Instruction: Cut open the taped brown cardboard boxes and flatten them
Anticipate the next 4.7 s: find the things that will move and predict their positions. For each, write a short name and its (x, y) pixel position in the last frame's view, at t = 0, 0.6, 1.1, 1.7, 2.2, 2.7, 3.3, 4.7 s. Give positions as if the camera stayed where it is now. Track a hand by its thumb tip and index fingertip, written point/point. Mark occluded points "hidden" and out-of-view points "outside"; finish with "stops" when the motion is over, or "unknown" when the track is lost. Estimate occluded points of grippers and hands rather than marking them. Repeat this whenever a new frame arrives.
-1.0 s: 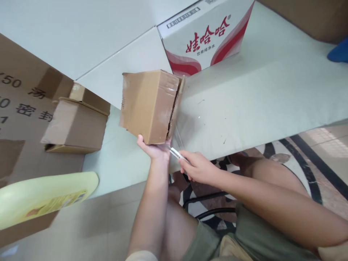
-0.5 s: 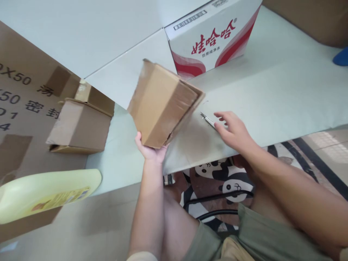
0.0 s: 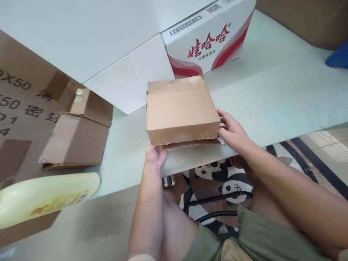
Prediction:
right hand: (213, 129)/(209, 111) (206, 134)/(206, 112) stops

